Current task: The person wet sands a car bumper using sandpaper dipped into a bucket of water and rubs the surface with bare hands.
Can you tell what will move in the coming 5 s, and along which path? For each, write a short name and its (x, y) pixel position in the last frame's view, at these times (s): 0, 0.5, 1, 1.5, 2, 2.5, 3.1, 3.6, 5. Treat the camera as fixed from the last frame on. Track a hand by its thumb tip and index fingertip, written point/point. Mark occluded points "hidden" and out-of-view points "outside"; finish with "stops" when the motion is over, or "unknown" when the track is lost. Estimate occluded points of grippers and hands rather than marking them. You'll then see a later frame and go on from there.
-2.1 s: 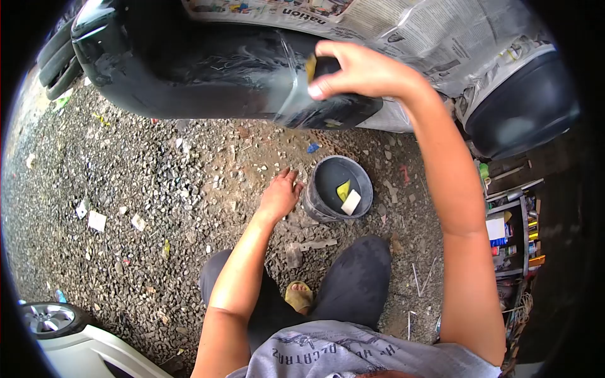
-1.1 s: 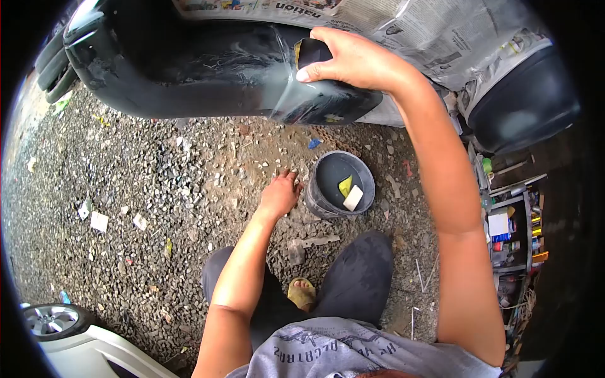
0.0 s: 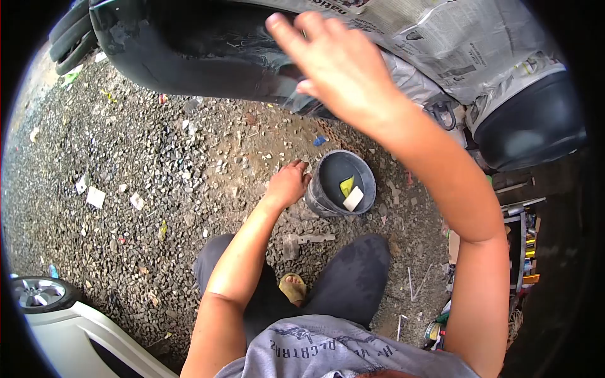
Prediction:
dark folded sandpaper: (292, 73) (296, 74) (367, 53) (332, 139) (316, 176) (301, 177) (358, 90) (334, 56) (300, 186)
left hand: (309, 174)/(303, 162) (307, 177)/(302, 166) (311, 164)/(311, 150) (338, 110)/(332, 59) (326, 161)/(310, 120) (307, 186)/(296, 157) (369, 126)/(356, 82) (336, 90)/(324, 45) (289, 190)/(289, 191)
right hand: (307, 77)/(278, 21) (314, 72)/(278, 22) (369, 72)/(373, 22) (337, 187)/(336, 180) (316, 177)/(316, 167) (309, 160)/(301, 169) (305, 169)/(317, 165) (302, 175)/(317, 165) (311, 197)/(283, 173)

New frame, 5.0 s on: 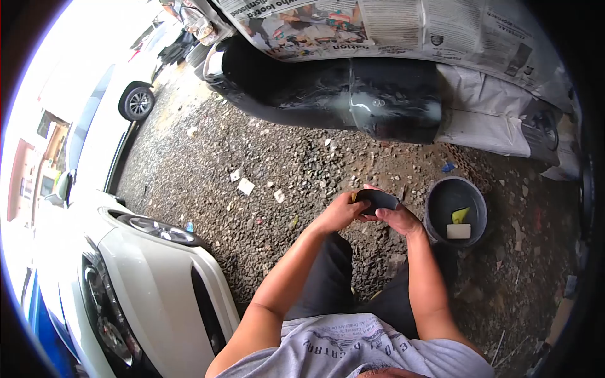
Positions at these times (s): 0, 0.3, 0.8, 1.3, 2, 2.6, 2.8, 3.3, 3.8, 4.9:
dark folded sandpaper: (377, 200) (364, 180) (336, 170) (321, 113) (320, 99) (329, 108) (319, 130) (304, 123) (333, 123) (340, 140)
left hand: (368, 202)/(372, 204) (324, 120)/(319, 120) (328, 71)/(314, 73) (327, 72)/(317, 73) (322, 69)/(316, 73) (307, 54)/(312, 69) (307, 55)/(313, 70) (309, 55)/(312, 71) (311, 57)/(311, 72) (323, 70)/(312, 73)
right hand: (378, 209)/(366, 187) (366, 183)/(357, 184) (330, 181)/(334, 155) (327, 148)/(338, 106) (313, 110)/(339, 93) (326, 131)/(342, 107) (315, 135)/(318, 103) (324, 145)/(310, 106) (345, 150)/(339, 113) (354, 147)/(345, 123)

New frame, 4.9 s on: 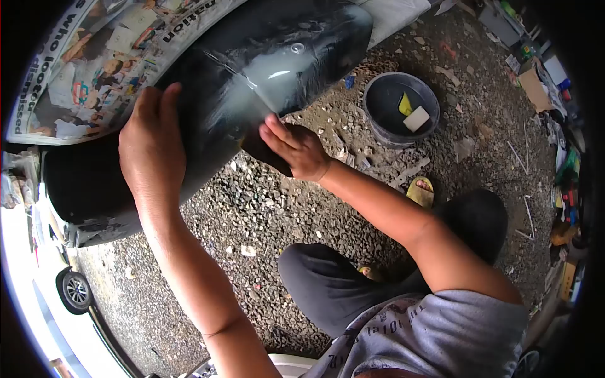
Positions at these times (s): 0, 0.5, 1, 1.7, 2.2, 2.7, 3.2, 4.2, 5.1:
dark folded sandpaper: (264, 149) (247, 142) (263, 149) (236, 151) (220, 186) (215, 172) (213, 192) (249, 171) (234, 161)
left hand: (171, 84)/(161, 105) (174, 85)/(165, 101) (174, 85)/(163, 102) (153, 79)/(154, 90) (139, 78)/(155, 100) (144, 77)/(160, 99) (141, 78)/(158, 102) (143, 78)/(157, 102) (145, 77)/(160, 98)
right hand: (281, 142)/(253, 126) (271, 145)/(252, 123) (271, 153)/(257, 125) (269, 158)/(237, 130) (236, 196)/(217, 159) (196, 176)/(231, 116) (198, 209)/(211, 147) (228, 182)/(250, 134) (210, 176)/(235, 111)

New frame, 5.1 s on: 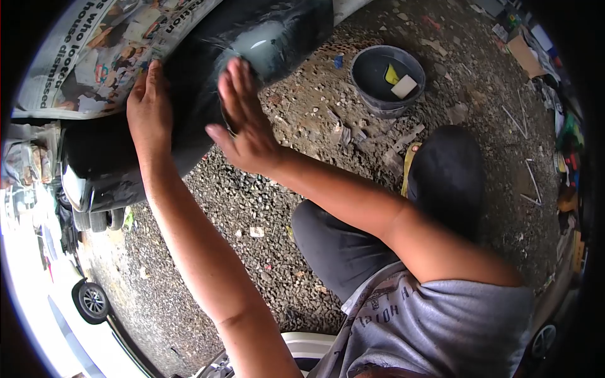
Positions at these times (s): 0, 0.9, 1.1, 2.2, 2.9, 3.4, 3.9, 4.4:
dark folded sandpaper: (228, 115) (213, 104) (210, 102) hidden hidden (349, 111) (336, 130) (332, 134)
left hand: (154, 58)/(165, 77) (142, 61)/(160, 82) (144, 63)/(161, 83) (234, 70)/(192, 58) (256, 83)/(204, 51) (283, 102)/(250, 91) (328, 133)/(332, 134) (333, 140)/(324, 136)
right hand: (209, 132)/(226, 74) (192, 150)/(171, 109) (207, 123)/(195, 79) (373, 74)/(377, 78) (362, 81)/(364, 80) (352, 104)/(347, 100) (332, 126)/(328, 117) (328, 131)/(332, 127)

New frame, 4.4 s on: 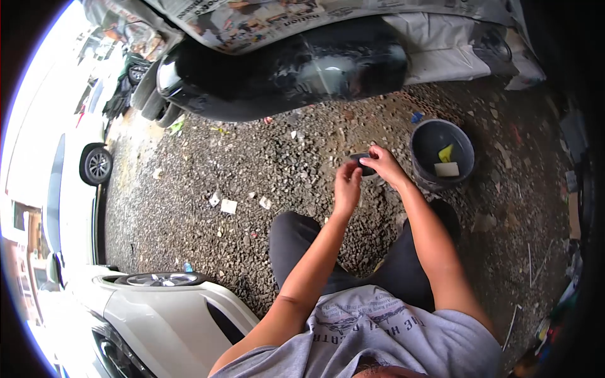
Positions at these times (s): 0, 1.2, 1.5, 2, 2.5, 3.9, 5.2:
dark folded sandpaper: (362, 164) (331, 115) (331, 105) (333, 94) (337, 104) (331, 90) (337, 113)
left hand: (360, 169)/(356, 162) (329, 112)/(328, 109) (333, 100)/(324, 94) (333, 94)/(323, 87) (336, 101)/(327, 96) (330, 90)/(320, 82) (339, 115)/(333, 107)
right hand: (360, 159)/(365, 159) (403, 135)/(416, 133) (398, 151)/(417, 139) (400, 151)/(416, 140) stops

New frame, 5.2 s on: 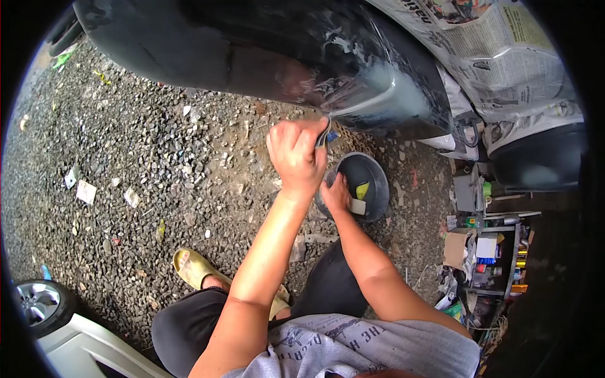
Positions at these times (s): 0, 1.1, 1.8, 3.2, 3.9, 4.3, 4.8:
dark folded sandpaper: (323, 135) (345, 158) (356, 177) (370, 98) (383, 98) (413, 112) (368, 120)
left hand: (321, 137)/(328, 126) (355, 155)/(347, 140) (341, 178)/(332, 165) (327, 90)/(246, 79) (333, 93)/(246, 82) (328, 91)/(249, 83) (333, 92)/(246, 82)
right hand: (322, 180)/(340, 172) (334, 180)/(341, 166) (369, 168)/(362, 159) (364, 106)/(376, 11) (372, 104)/(409, 9) (386, 100)/(425, 13) (353, 106)/(383, 23)

